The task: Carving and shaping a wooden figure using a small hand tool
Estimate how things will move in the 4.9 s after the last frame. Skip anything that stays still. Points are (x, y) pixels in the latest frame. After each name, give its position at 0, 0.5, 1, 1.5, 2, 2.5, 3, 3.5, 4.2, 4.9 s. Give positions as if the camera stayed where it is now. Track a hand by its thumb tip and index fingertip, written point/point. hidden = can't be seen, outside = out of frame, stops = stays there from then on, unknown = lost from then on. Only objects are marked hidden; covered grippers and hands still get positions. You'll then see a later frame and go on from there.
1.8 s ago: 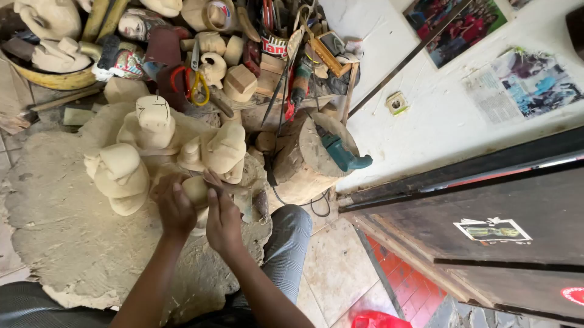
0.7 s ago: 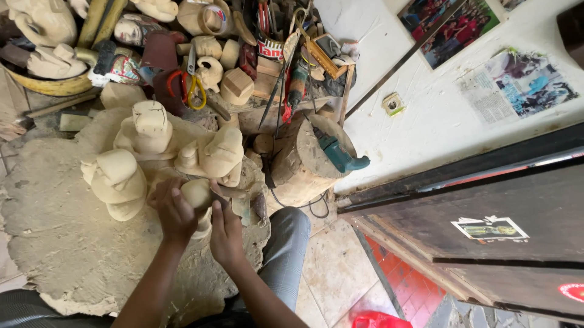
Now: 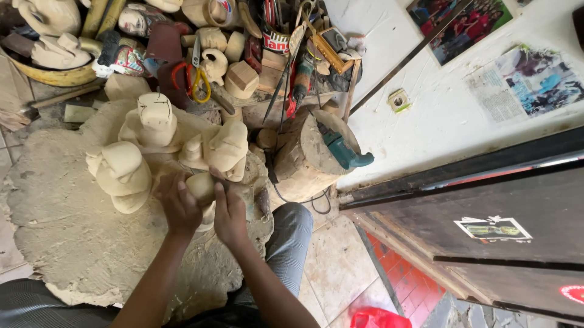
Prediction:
dark brown piece of sandpaper: (220, 182) (219, 189) (204, 189) (203, 178) (203, 169) (203, 161) (234, 199) (225, 182) (218, 197) (209, 185)
right hand: (218, 174)/(208, 176) (215, 192)/(215, 175) (203, 195)/(199, 173) (193, 185)/(194, 167) (198, 174)/(195, 164) (199, 167)/(201, 170) (235, 184)/(225, 184) (222, 181)/(216, 176) (212, 196)/(213, 183) (215, 204)/(203, 189)

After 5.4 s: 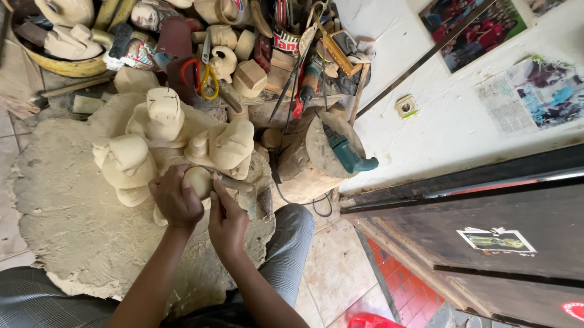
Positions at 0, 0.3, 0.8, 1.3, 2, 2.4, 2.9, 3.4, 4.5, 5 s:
right hand: (216, 195)/(215, 180) (209, 176)/(203, 162) (210, 174)/(200, 160) (211, 178)/(200, 164) (218, 201)/(209, 182) stops

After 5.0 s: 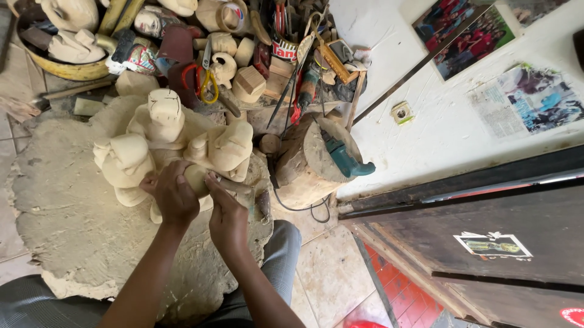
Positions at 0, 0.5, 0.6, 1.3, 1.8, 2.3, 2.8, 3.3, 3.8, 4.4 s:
dark brown piece of sandpaper: hidden hidden hidden hidden hidden hidden hidden (234, 205) (240, 204) (229, 189)
left hand: (180, 177)/(192, 168) (179, 174)/(195, 164) (179, 176)/(194, 167) (176, 177)/(194, 167) (179, 175)/(196, 165) (178, 176)/(192, 166) (179, 174)/(192, 162) (214, 187)/(206, 164) (192, 154)/(206, 168) (190, 168)/(203, 169)
right hand: (217, 193)/(206, 178) (218, 193)/(210, 176) (214, 183)/(203, 168) (215, 181)/(202, 169) (218, 187)/(207, 173) (216, 188)/(204, 175) (220, 201)/(212, 186) (242, 194)/(238, 186) (247, 192)/(242, 186) (232, 194)/(233, 178)

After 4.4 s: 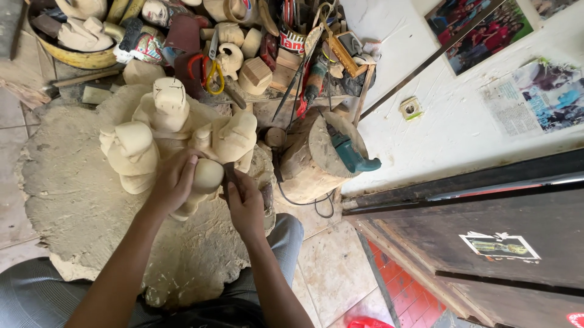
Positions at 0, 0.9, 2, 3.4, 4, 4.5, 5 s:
dark brown piece of sandpaper: (229, 180) (209, 152) (213, 153) (202, 150) (213, 154) (207, 150) (208, 153)
left hand: (191, 158)/(204, 160) (200, 163)/(204, 163) stops
right hand: (232, 185)/(234, 169) (217, 157)/(210, 152) (217, 162)/(213, 157) (212, 155)/(209, 157) (220, 158)/(214, 156) stops

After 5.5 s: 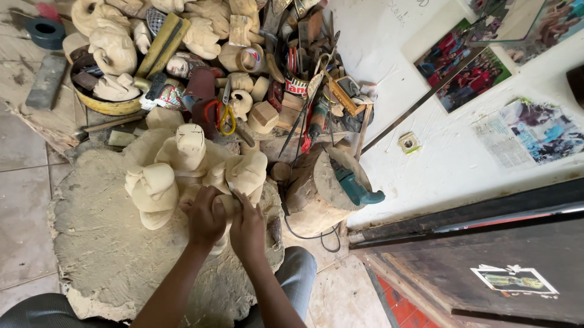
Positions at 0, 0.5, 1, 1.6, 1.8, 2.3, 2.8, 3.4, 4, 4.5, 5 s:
pale carved wooden figure with rounded head: (224, 211) (226, 209) (225, 209) (226, 210) (226, 209) (226, 209) (224, 209) (218, 230) (201, 219) (209, 218) (212, 223)
dark brown piece of sandpaper: (235, 195) (237, 190) (239, 195) (238, 190) (247, 201) (241, 207) (235, 230) (252, 237) (217, 217) (224, 208) (228, 206)
left hand: (219, 199)/(221, 199) (219, 198)/(220, 197) (221, 199)/(220, 198) (220, 198)/(221, 196) (219, 197)/(220, 196) (215, 197)/(221, 196) (210, 196)/(218, 191) (227, 207)/(230, 204) (195, 188)/(203, 186) (205, 183)/(203, 187) (223, 189)/(217, 189)
right hand: (239, 204)/(234, 191) (242, 208)/(238, 204) (238, 200)/(236, 196) (246, 201)/(241, 195) (260, 208)/(253, 202) (246, 210)/(240, 199) (240, 237)/(228, 234) (269, 238)/(261, 231) (213, 235)/(217, 213) (227, 219)/(223, 207) (220, 211)/(224, 197)

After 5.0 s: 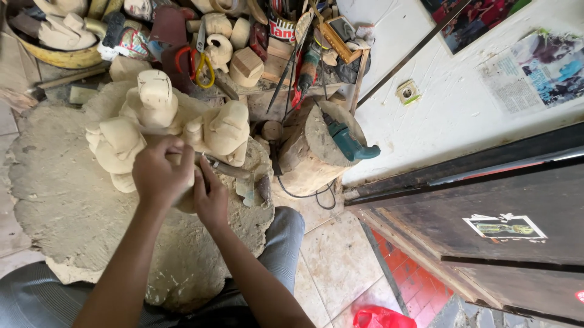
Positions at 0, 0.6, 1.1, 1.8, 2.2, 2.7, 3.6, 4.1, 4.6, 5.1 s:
pale carved wooden figure with rounded head: (185, 187) (181, 181) (182, 182) (185, 183) (186, 177) (186, 169) (171, 168) (193, 168) (206, 167) (205, 166)
dark brown piece of sandpaper: (203, 168) hidden hidden hidden hidden (194, 170) (181, 160) (199, 148) (203, 140) (222, 153)
left hand: (193, 149)/(187, 150) (179, 140)/(176, 145) (181, 143)/(177, 150) (181, 141)/(179, 151) (175, 138)/(178, 150) (164, 137)/(184, 151) (145, 138)/(165, 150) (179, 136)/(186, 145) (200, 159)/(207, 150) (198, 157)/(199, 154)
right hand: (193, 173)/(198, 158) (196, 167)/(195, 153) (196, 176)/(198, 161) (196, 167)/(194, 155) (197, 179)/(195, 161) (198, 183)/(197, 162) (189, 165)/(180, 151) (202, 169)/(198, 149) (226, 157)/(217, 150) (229, 178)/(223, 165)

